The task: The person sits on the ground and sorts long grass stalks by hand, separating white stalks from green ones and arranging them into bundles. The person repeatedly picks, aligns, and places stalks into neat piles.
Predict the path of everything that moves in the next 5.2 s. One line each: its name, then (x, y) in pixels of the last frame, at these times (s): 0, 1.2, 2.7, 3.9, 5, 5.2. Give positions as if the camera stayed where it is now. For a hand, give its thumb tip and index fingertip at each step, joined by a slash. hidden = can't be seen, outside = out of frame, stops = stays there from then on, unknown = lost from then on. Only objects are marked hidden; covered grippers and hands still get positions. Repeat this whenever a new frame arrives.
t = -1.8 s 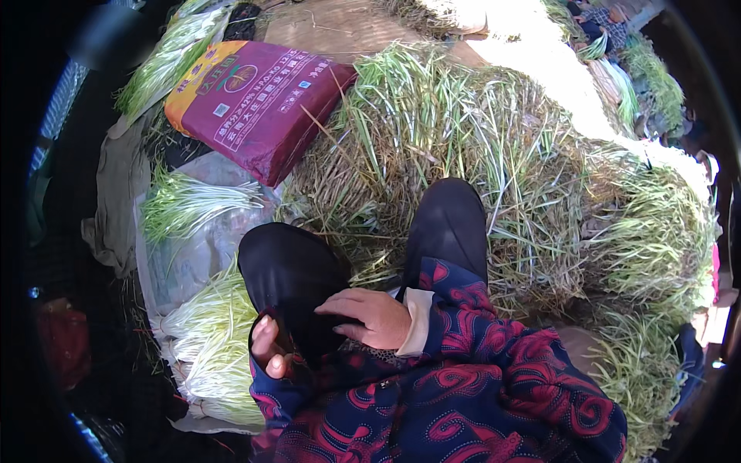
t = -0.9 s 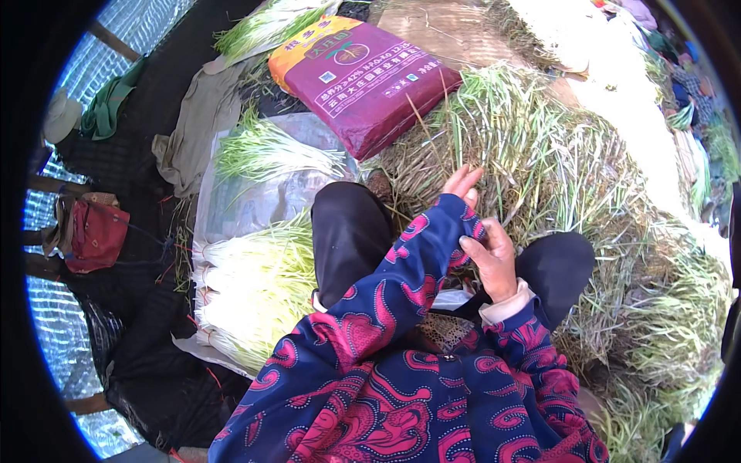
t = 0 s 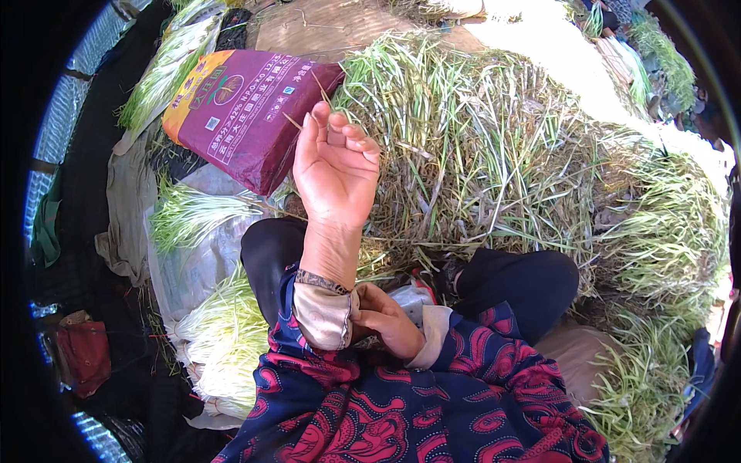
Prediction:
tied bundle of white stalks: (232, 368) (232, 368) (242, 376) (241, 370) (121, 443) outside
left hand: (307, 119)/(320, 111) (477, 279)/(511, 288) (230, 384)/(231, 394) (216, 387)/(223, 384) (179, 393)/(134, 379) (184, 421)/(128, 393)
right hand: (354, 310)/(347, 304) (360, 355)/(344, 350) (360, 223)/(357, 216) (245, 244)/(245, 242) (147, 362)/(120, 317) (118, 368)/(81, 294)

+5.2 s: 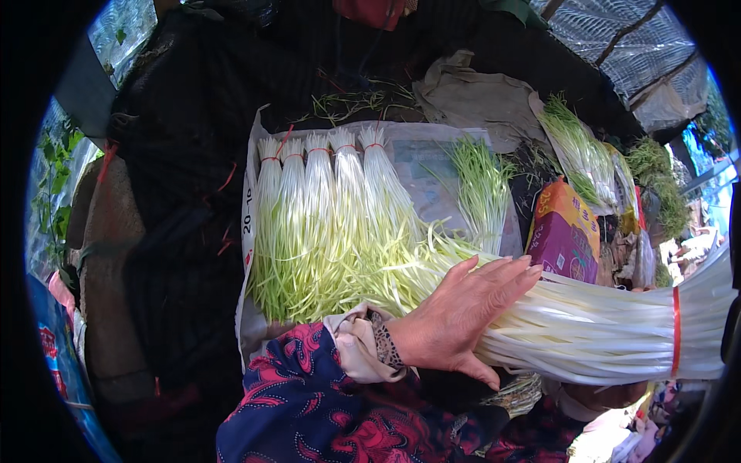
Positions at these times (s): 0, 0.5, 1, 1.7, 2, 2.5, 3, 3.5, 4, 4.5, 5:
tied bundle of white stalks: (556, 326) (578, 438) (673, 393) (661, 277) (631, 232) (517, 183) (456, 190) (457, 193) (444, 202) (465, 221) (476, 211)
left hand: (492, 387)/(526, 272) (510, 459)/(584, 365) (579, 442)/(658, 288) (580, 357)/(588, 293) (559, 321)/(554, 225) (482, 231)/(465, 216) (428, 214)/(418, 208) (451, 191)/(447, 168) (425, 186)/(424, 176) (440, 216)/(439, 204) (442, 242)/(441, 236)
right hand: (584, 360)/(622, 311) outside/(676, 403) (576, 424)/(641, 360) (540, 368)/(591, 305) (535, 307)/(567, 268) (481, 263)/(498, 229) (433, 237)/(443, 211) (429, 242)/(439, 218) (426, 240)/(437, 220) (435, 270)/(452, 253) (454, 225)/(457, 219)

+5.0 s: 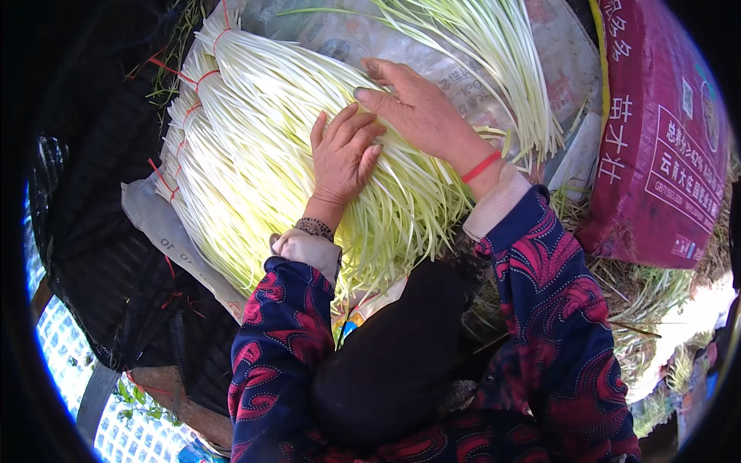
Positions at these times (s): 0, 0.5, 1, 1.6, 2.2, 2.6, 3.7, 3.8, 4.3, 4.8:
tied bundle of white stalks: (336, 102) (342, 106) (331, 134) (337, 160) (337, 160) (337, 109) (359, 109) stops
left hand: (383, 144)/(380, 127) (359, 138)/(356, 135) (397, 118)/(391, 108) (440, 290)/(446, 269) (301, 99)/(269, 67) (354, 98)/(333, 68) (414, 174)/(419, 139) (423, 220)/(441, 196) (405, 315)/(416, 299) (357, 308)/(354, 289)
right hand: (371, 110)/(386, 72) (393, 140)/(390, 149) (470, 185)/(471, 177) (509, 195)/(514, 184) (405, 192)/(402, 152) (393, 215)/(381, 181) (460, 268)/(452, 245) (482, 287)/(481, 265) (513, 356)/(524, 345) (506, 351)/(514, 340)

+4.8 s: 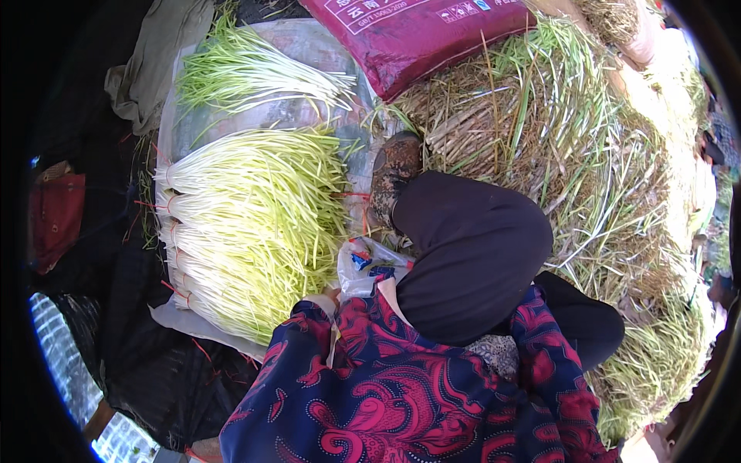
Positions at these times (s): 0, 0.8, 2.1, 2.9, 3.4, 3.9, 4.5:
purple and yellow fertilizer sack: (417, 29) (417, 29) outside (391, 2) (384, 21) (384, 25) (346, 10)
left hand: (342, 298)/(335, 288) (345, 146)/(352, 133) (317, 85)/(313, 88) (329, 81)/(318, 71) (321, 86)/(321, 74) (306, 88)/(307, 93) (240, 44)/(245, 47)
right hand: (473, 234)/(471, 219) (516, 208)/(516, 203) (514, 184)/(516, 179) (504, 178)/(506, 173) (507, 179)/(509, 169) stops

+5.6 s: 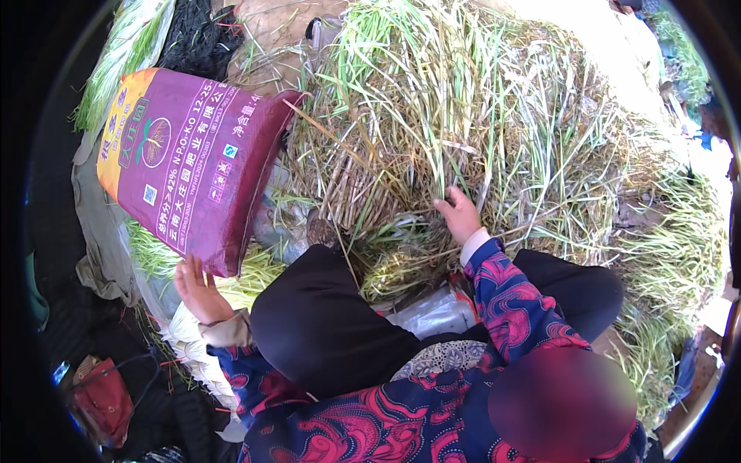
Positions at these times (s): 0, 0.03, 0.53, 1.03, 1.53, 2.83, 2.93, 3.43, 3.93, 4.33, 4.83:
long white stalk: hidden hidden hidden (466, 144) (582, 172) (429, 249) (434, 238) (426, 244) (419, 231) (399, 243) (419, 238)
left hand: (190, 271)/(185, 269) (177, 278)/(173, 270) (470, 268)/(473, 264) (489, 269)/(488, 262) (491, 252)/(494, 240) (377, 221)/(393, 222) (405, 220)/(420, 224) (405, 225)/(420, 230) (339, 220)/(360, 217) (418, 235)/(446, 227) (469, 246)/(478, 248)
right hand: (434, 200)/(437, 195) (436, 198)/(438, 193) (576, 192)/(578, 192) (450, 167)/(463, 158) (577, 200)/(571, 198) (610, 286)/(599, 290) (581, 287)/(582, 284) (573, 263)/(563, 260) (577, 281)/(594, 262) (465, 304)/(464, 299) (541, 191)/(539, 186)

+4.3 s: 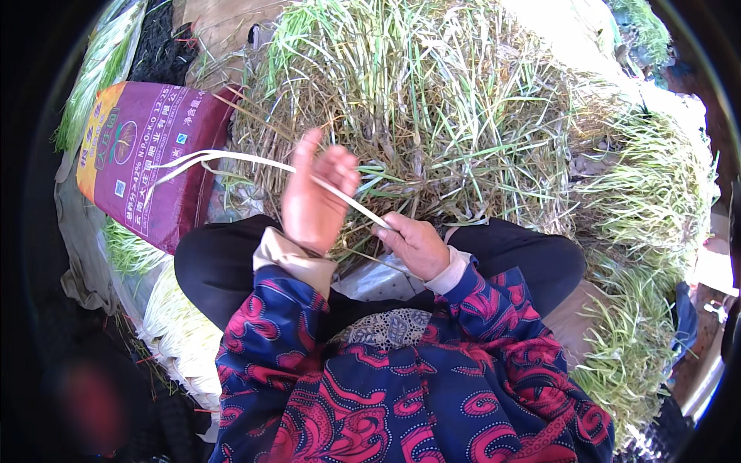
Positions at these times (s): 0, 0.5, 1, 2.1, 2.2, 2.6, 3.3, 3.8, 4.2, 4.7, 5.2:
long white stalk: (289, 169) (312, 167) (331, 148) (309, 157) (311, 155) (295, 157) (299, 144) (297, 146) (285, 145) (276, 166) (297, 142)
green stalk with dry sheath: hidden (474, 118) (453, 100) (462, 46) (511, 84) (496, 154) hidden hidden hidden hidden hidden
pale leafy stalk: hidden hidden hidden hidden hidden hidden (385, 104) (452, 23) (363, 127) (292, 158) (318, 135)
left hand: (297, 153)/(325, 145) (362, 169)/(374, 172) (390, 161)/(399, 166) (384, 171)/(396, 174) (382, 168)/(393, 170) (358, 162)/(371, 161) (377, 170)/(389, 167) (379, 165)/(389, 163) (350, 154)/(367, 144) (321, 163)/(341, 167) (357, 164)/(369, 151)
right hand: (376, 237)/(378, 234) (473, 142)/(472, 139) (460, 128)/(458, 128) (473, 76)/(462, 79) (511, 71)/(498, 75) (504, 179)/(508, 171) (386, 121)/(395, 111) (479, 66)/(471, 70) (407, 217)/(402, 206) (457, 164)/(443, 166) (440, 173)/(439, 155)

